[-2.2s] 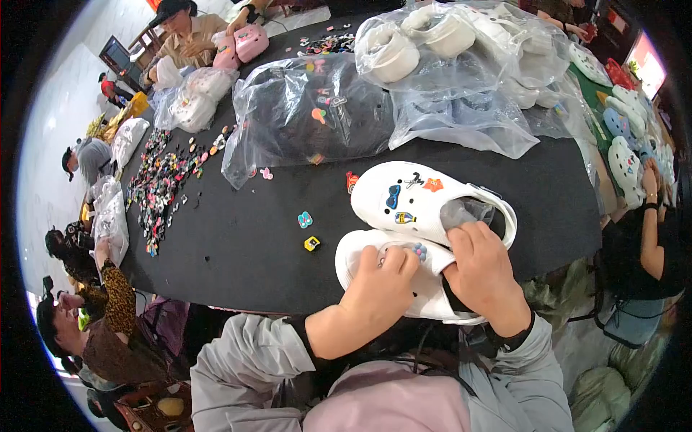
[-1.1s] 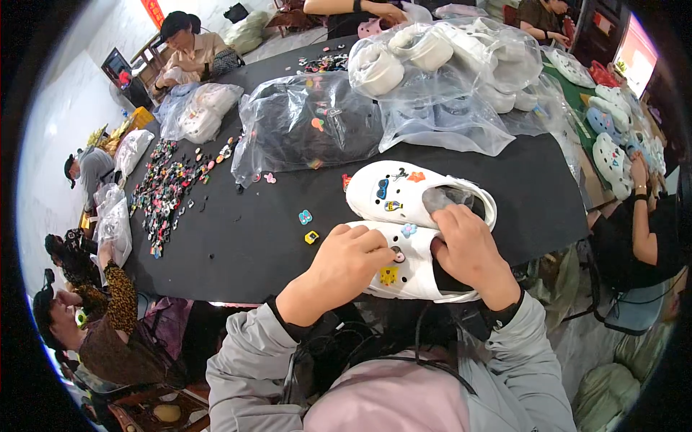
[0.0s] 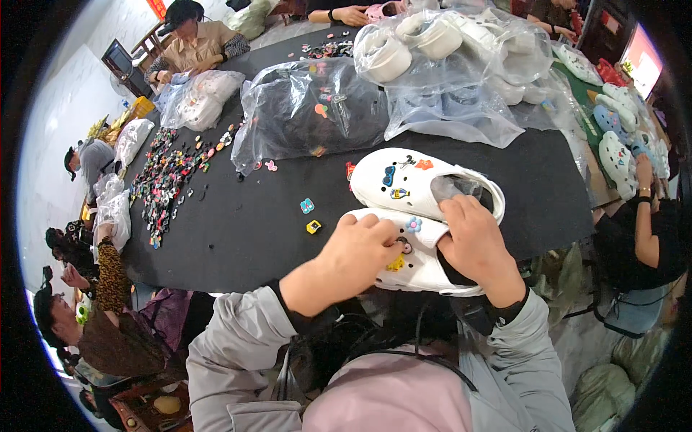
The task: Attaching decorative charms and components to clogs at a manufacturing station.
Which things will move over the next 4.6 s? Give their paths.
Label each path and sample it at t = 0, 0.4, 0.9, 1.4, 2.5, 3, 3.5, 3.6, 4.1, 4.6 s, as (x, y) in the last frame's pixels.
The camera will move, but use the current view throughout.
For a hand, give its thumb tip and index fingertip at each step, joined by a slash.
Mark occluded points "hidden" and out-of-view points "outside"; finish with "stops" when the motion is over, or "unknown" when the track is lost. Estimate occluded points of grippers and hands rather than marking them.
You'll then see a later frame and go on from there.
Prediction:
white clog with blue and orange charms: (426, 186) (426, 185) (420, 181) (419, 182) (424, 183) (422, 180) (416, 175) (416, 177) (418, 180) (420, 181)
black-backed charm: (403, 246) (398, 246) (397, 230) (401, 237) (388, 238) (336, 239) (364, 234) (377, 232) (389, 236) hidden
left hand: (382, 258)/(395, 248) (393, 253)/(390, 244) (386, 236)/(388, 231) (396, 246)/(395, 239) (380, 249)/(388, 231) (333, 246)/(331, 230) (357, 241)/(359, 224) (370, 241)/(377, 223) (385, 239)/(387, 232) (376, 248)/(383, 242)
right hand: (443, 232)/(443, 211) (446, 230)/(445, 211) (454, 233)/(454, 193) (453, 227)/(453, 191) (445, 233)/(450, 197) (434, 217)/(441, 190) (440, 214)/(439, 205) (438, 216)/(435, 206) (432, 220)/(435, 209) (428, 221)/(430, 207)

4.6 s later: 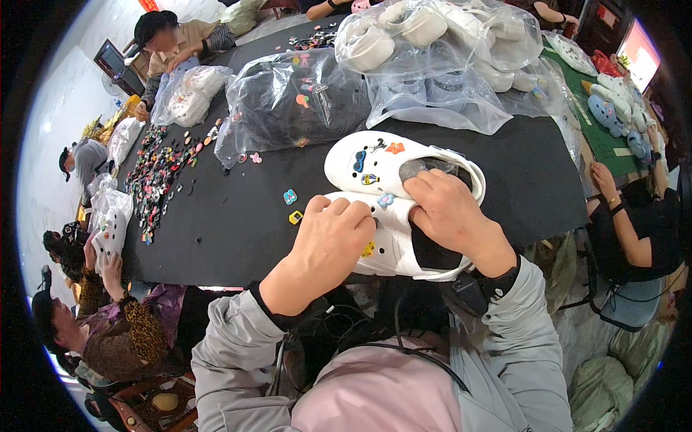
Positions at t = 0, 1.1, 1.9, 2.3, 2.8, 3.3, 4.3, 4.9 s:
left hand: (358, 237)/(364, 231) (353, 243)/(369, 230) (366, 232)/(367, 223) (356, 241)/(369, 232) (360, 249)/(375, 232) (351, 236)/(372, 227) (358, 224)/(354, 204) (289, 221)/(281, 209)
right hand: (411, 209)/(412, 195) (411, 212)/(410, 198) (412, 206)/(416, 195) (414, 211)/(415, 198) (414, 211)/(416, 198) (415, 213)/(415, 198) (441, 216)/(433, 172) (439, 216)/(433, 178)

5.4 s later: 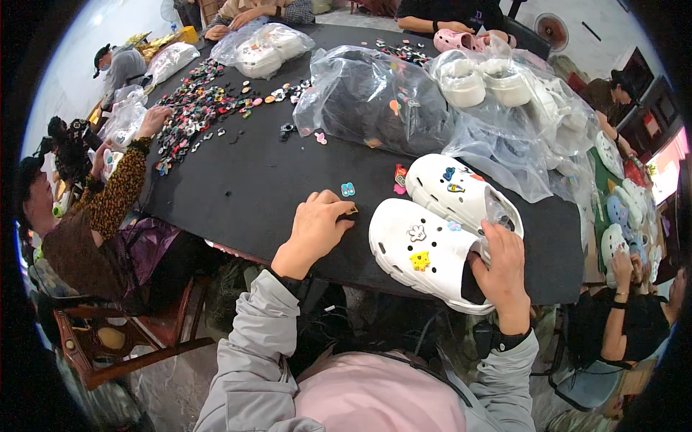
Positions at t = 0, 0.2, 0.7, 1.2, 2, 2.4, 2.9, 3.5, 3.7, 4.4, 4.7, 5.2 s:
yellow and black charm: (351, 211) (350, 205) (370, 205) (432, 238) (431, 240) (431, 239) (425, 249) hidden hidden hidden (431, 239) (446, 237)
left hand: (347, 221)/(349, 208) (345, 213)/(347, 202) (362, 214)/(366, 204) (416, 247)/(423, 242) (423, 241)/(422, 241) (420, 250)/(426, 247) (399, 269)/(422, 260) (419, 258)/(422, 252) (414, 256)/(422, 249) (425, 247)/(431, 237) (411, 236)/(417, 225) (289, 140)/(286, 131)
right hand: (475, 256)/(486, 223) (473, 256)/(484, 223) (472, 255)/(483, 222) (471, 257)/(482, 224) (439, 267)/(456, 258) (442, 269)/(452, 259) (439, 275)/(448, 270) (432, 274)/(446, 269) (431, 269)/(444, 260) (473, 271)/(493, 242) (464, 254)/(480, 218) (474, 242)/(490, 220)

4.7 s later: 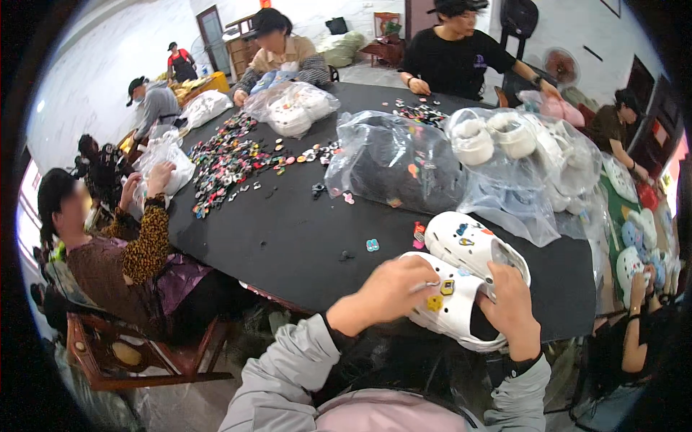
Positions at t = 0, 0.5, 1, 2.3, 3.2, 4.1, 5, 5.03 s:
white clog with yellow star charm: (454, 300) (457, 297) (457, 298) (451, 298) (448, 301) (438, 325) stops
white clog with blue and orange charms: (476, 246) (475, 247) (476, 247) (474, 248) (476, 252) (462, 269) stops
yellow and black charm: (447, 287) (460, 285) (461, 284) (450, 284) (439, 285) (429, 318) stops
green multicolored charm: hidden hidden (329, 202) (348, 237) hidden (429, 257) (438, 261) (438, 259)
left hand: (427, 285)/(432, 275) (319, 198)/(316, 189) (323, 210)/(323, 197) (345, 225)/(349, 222) (437, 298)/(442, 292) (424, 249)/(428, 243) (428, 264)/(436, 258) (427, 264)/(435, 259)
right hand: (477, 299)/(490, 265) (486, 288)/(501, 267) (486, 288)/(502, 265) (480, 290)/(497, 267) (476, 291)/(493, 267) (467, 310)/(474, 295) (461, 313)/(473, 293) (461, 314)/(471, 292)

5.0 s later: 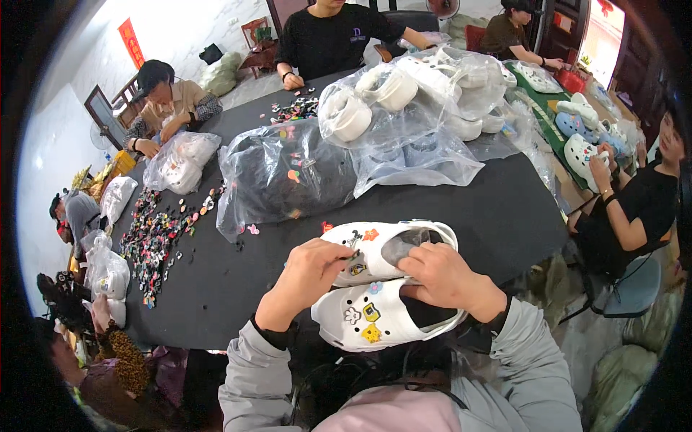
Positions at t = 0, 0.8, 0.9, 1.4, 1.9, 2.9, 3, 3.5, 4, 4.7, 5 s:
white clog with yellow star charm: (385, 315) (382, 316) (382, 316) (370, 321) (351, 324) (361, 313) (361, 312) (496, 255) (570, 204) (594, 142) (555, 114)
white clog with blue and orange charms: (383, 252) (381, 251) (382, 251) (383, 244) (385, 241) (374, 249) (374, 250) (506, 197) (552, 201) (604, 178) (568, 152)
yellow and black charm: (371, 312) (368, 313) (367, 313) (360, 310) (355, 309) (352, 309) (353, 309) (465, 244) (526, 206) (574, 170) hidden
green multicolored charm: (353, 255) hidden hidden hidden hidden (345, 245) (344, 245) (485, 179) (550, 185) hidden hidden
left hand: (343, 265)/(350, 256) (348, 257)/(357, 240) (349, 257)/(358, 238) (356, 252)/(366, 231) (345, 261)/(357, 232) (324, 335)/(292, 297) (323, 333)/(289, 297) (345, 330)/(333, 297) (345, 328)/(333, 310) (339, 331)/(330, 316) (344, 325)/(335, 311)
right hand: (407, 294)/(404, 270) (403, 295)/(403, 270) (403, 294)/(403, 271) (393, 291)/(399, 273) (387, 293)/(393, 269) (398, 290)/(393, 264) (397, 288)/(392, 263) (512, 249)/(518, 238) (548, 237)/(558, 227) (591, 195)/(598, 191) (562, 168)/(570, 161)

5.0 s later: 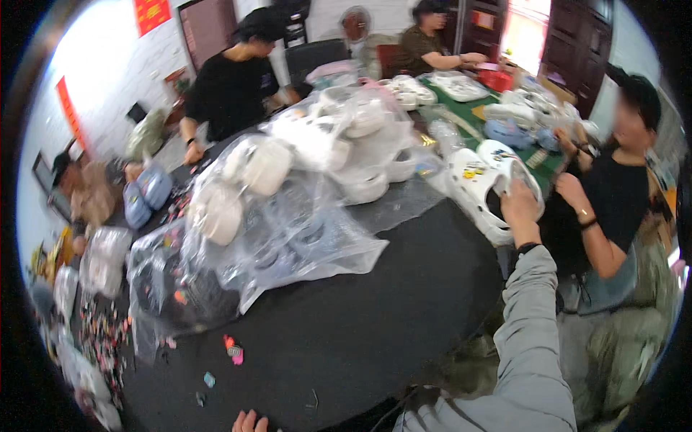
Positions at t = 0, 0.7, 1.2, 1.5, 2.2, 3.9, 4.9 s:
white clog with yellow star charm: (477, 192) outside outside outside hidden hidden hidden
left hand: (277, 423)/(264, 412) (297, 419)/(275, 405) (295, 413)/(280, 403) (295, 422)/(288, 421) outside outside outside
right hand: (504, 193)/(513, 183) (491, 226)/(491, 212) (368, 363)/(372, 347) (368, 364)/(372, 349) (364, 375)/(365, 362) outside/(214, 423) outside/(224, 426)

